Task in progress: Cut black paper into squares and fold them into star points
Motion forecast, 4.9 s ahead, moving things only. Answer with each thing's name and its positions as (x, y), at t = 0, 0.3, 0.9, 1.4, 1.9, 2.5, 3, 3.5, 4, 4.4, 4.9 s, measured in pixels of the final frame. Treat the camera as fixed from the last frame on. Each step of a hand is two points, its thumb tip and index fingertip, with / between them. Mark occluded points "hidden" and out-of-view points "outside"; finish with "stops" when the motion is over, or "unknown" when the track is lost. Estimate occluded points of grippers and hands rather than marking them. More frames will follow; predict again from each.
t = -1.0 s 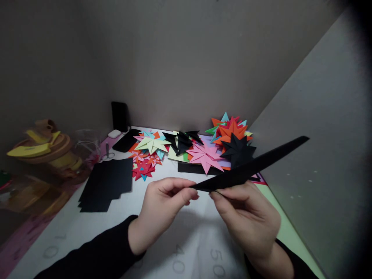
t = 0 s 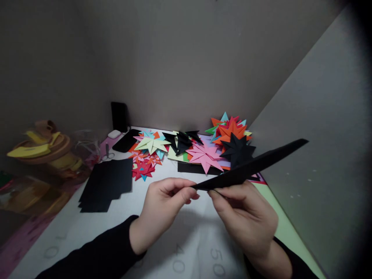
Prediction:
black folded paper star point: (247, 170) (241, 168) (236, 165) (235, 164) (234, 164) (231, 163) (226, 162) (224, 164) (218, 178) (207, 194) (195, 196)
left hand: (193, 189)/(195, 187) (192, 189)/(195, 188) (192, 188)/(194, 186) (190, 188)/(191, 184) (188, 188)/(192, 186) (192, 189)/(192, 184) (192, 188)/(192, 188) (192, 192)/(188, 187) (183, 193)/(179, 183) (173, 204)/(178, 198) (187, 213)/(189, 204)
right hand: (214, 193)/(217, 196) (214, 191)/(217, 196) (214, 187)/(217, 191) (214, 185)/(218, 190) (213, 185)/(217, 189) (213, 184)/(216, 190) (211, 185)/(214, 189) (211, 186)/(213, 191) (195, 201)/(192, 198) (192, 213)/(191, 214) (192, 213)/(196, 216)

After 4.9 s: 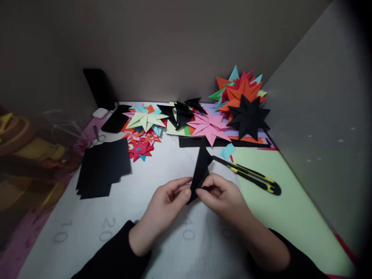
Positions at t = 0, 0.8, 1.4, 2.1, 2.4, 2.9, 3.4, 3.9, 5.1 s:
black folded paper star point: (200, 172) (194, 171) (192, 171) (186, 175) (186, 175) (185, 175) (185, 175) (186, 175) (188, 176)
left hand: (193, 191)/(194, 181) (199, 197)/(199, 189) (193, 198)/(195, 207) (188, 212)/(196, 203) (188, 212)/(197, 202) (188, 214)/(197, 206) (188, 225)/(197, 214) (188, 214)/(197, 205) (189, 215)/(195, 208)
right hand: (198, 190)/(203, 193) (197, 185)/(200, 186) (193, 185)/(193, 188) (192, 185)/(194, 189) (192, 185)/(194, 189) (192, 184)/(193, 188) (192, 185)/(192, 186) (191, 186)/(191, 183) (217, 195)/(196, 185)

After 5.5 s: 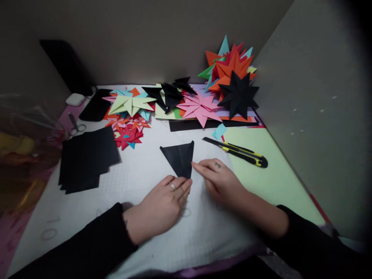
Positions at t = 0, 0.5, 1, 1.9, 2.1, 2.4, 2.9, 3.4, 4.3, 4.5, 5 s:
black folded paper star point: (181, 159) (177, 158) (178, 159) (177, 159) (177, 159) (178, 159) (179, 160) (179, 160) (173, 162) (174, 154) (176, 154)
left hand: (184, 199)/(193, 189) (187, 202)/(195, 190) (176, 195)/(188, 187) (171, 186)/(184, 174) (171, 184)/(181, 171) (171, 183)/(177, 177) (174, 178)/(177, 164) (174, 180)/(173, 161) (170, 180)/(175, 172) (165, 170)/(167, 158) (178, 172)/(167, 159)
right hand: (208, 177)/(190, 164) (205, 182)/(192, 158) (209, 179)/(194, 169) (203, 183)/(185, 177) (202, 185)/(184, 178) (199, 186)/(181, 178) (192, 190)/(181, 188) (189, 197)/(183, 195) (179, 181)/(172, 176) (178, 165)/(173, 161) (173, 170)/(178, 152)

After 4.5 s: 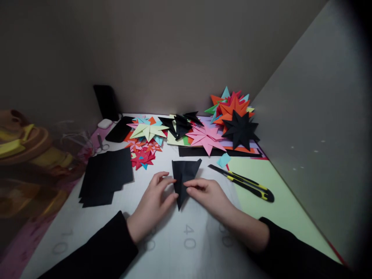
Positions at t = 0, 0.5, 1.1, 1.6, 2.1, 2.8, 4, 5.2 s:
black folded paper star point: (184, 178) (185, 179) (172, 170) (172, 173) (172, 189) (176, 183) (171, 191) (165, 186)
pink paper star: (207, 137) (207, 137) (207, 137) (207, 137) (207, 137) (207, 137) (207, 137) (196, 134)
left hand: (175, 194)/(177, 182) (187, 196)/(177, 183) (181, 187)/(172, 176) (151, 166)/(148, 163) (168, 199)/(178, 195) (169, 181)/(169, 171) (174, 187)/(176, 183) (166, 184)/(169, 177)
right hand: (187, 190)/(182, 186) (182, 195)/(187, 177) (185, 191)/(188, 187) (183, 197)/(192, 201) (194, 200)/(188, 200) (198, 174)/(201, 181) (194, 189)/(187, 179) (213, 148)/(203, 138)

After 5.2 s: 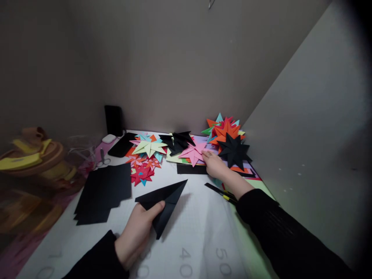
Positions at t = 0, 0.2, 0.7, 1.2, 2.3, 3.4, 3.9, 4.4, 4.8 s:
black folded paper star point: (164, 203) (164, 203) (165, 204) (167, 205) (169, 209) (173, 212) (181, 214) (180, 212) (185, 211)
left hand: (166, 200)/(168, 194) (166, 201)/(168, 196) (167, 201)/(169, 197) (169, 203)/(170, 204) (172, 206)/(172, 196) (170, 201)/(177, 197) (160, 199)/(180, 199) (169, 210)/(175, 200) (170, 215)/(178, 204)
right hand: (210, 167)/(200, 156) (208, 163)/(200, 156) (193, 158)/(194, 151) (194, 157)/(193, 152) (191, 210)/(182, 206) (193, 213)/(180, 208) (196, 215)/(181, 210) (193, 205)/(188, 205) (192, 207)/(189, 206)

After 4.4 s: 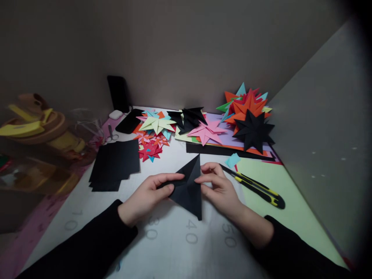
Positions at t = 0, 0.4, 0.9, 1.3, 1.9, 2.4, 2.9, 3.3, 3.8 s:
black folded paper star point: (187, 188) (193, 188) (195, 187) (195, 172) (192, 155) (190, 163) (196, 157) (194, 162) (187, 187)
left hand: (176, 186)/(182, 177) (177, 190)/(185, 181) (172, 193)/(176, 191) (178, 183)/(168, 189) (186, 170)/(178, 153) (190, 173)/(184, 167) (189, 173)/(186, 163) (182, 161)/(177, 147) (192, 176)/(190, 157)
right hand: (201, 183)/(196, 182) (200, 184)/(197, 183) (202, 186)/(201, 185) (199, 179)/(202, 180) (200, 159)/(211, 158) (191, 168)/(200, 159) (205, 158)/(211, 153) (203, 158)/(208, 151) (191, 178)/(193, 161)

